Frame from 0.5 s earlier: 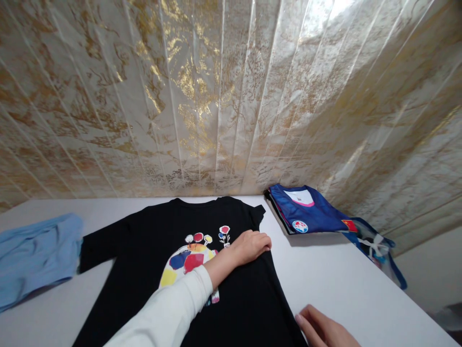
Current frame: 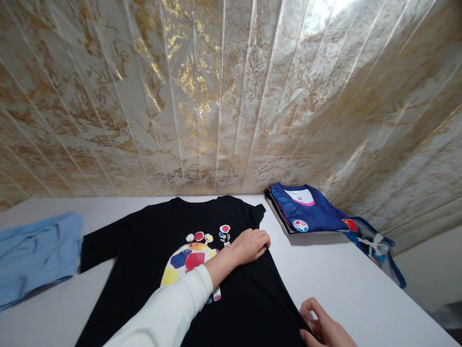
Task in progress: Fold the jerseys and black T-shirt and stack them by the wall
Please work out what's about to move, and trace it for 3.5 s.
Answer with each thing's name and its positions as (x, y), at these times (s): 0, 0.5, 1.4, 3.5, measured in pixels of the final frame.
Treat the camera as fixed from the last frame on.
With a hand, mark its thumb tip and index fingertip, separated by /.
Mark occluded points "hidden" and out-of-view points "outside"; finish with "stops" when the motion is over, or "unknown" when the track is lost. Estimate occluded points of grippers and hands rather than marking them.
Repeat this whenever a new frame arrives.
black T-shirt with elephant print: (193, 272) (198, 273) (196, 275) (171, 264)
left hand: (265, 247)/(267, 247) (261, 244)/(268, 240) outside/(261, 334) outside/(83, 329)

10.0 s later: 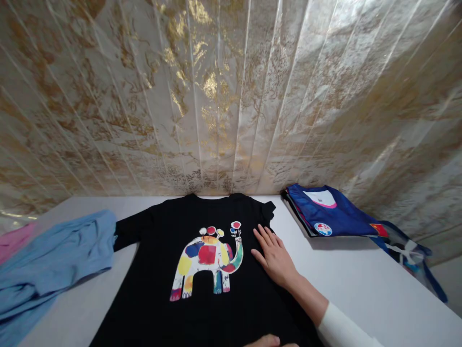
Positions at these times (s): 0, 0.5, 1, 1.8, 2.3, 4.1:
right hand: (252, 250)/(253, 231) (253, 254)/(253, 235) (249, 290)/(250, 257) (252, 232)/(251, 218) (249, 230)/(251, 216) (253, 278)/(256, 252)

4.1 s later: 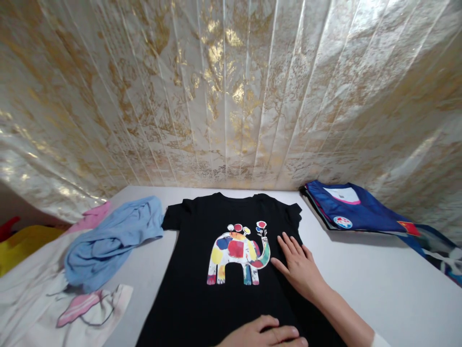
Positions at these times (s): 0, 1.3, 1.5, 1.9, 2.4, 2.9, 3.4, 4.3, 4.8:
black T-shirt with elephant print: (235, 258) (235, 253) (235, 246) (235, 248) (235, 246) (236, 250) (236, 251) (231, 247) (232, 246)
left hand: outside (214, 193)/(213, 188) (214, 192)/(211, 190) (214, 193)/(213, 193) (215, 193)/(211, 194) (215, 193)/(214, 193) (211, 193)/(211, 193) (275, 212)/(273, 201) (276, 212)/(273, 200)
right hand: (272, 256)/(275, 236) (266, 194)/(266, 192) (261, 191)/(261, 195) (264, 196)/(259, 194) (262, 191)/(258, 190) (258, 193)/(257, 193) (259, 196)/(255, 193) (293, 208)/(296, 204) (301, 212)/(302, 206)

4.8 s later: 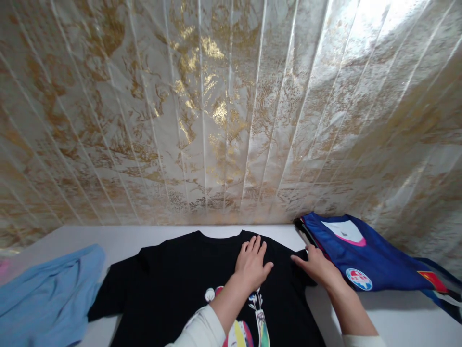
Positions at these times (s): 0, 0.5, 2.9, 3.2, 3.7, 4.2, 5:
black T-shirt with elephant print: (213, 323) (217, 317) (217, 334) stops
left hand: (274, 263)/(268, 243) (265, 268)/(259, 245) unknown
right hand: (303, 257)/(302, 248) (282, 250)/(274, 237) (244, 277)/(247, 255) (230, 269)/(235, 250) (242, 256)/(249, 241) (239, 264)/(242, 244) outside

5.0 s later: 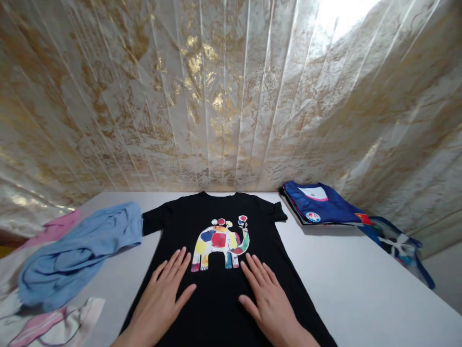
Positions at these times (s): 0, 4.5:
black T-shirt with elephant print: (219, 251) (232, 244)
right hand: (244, 292)/(243, 261) (179, 213)/(178, 204)

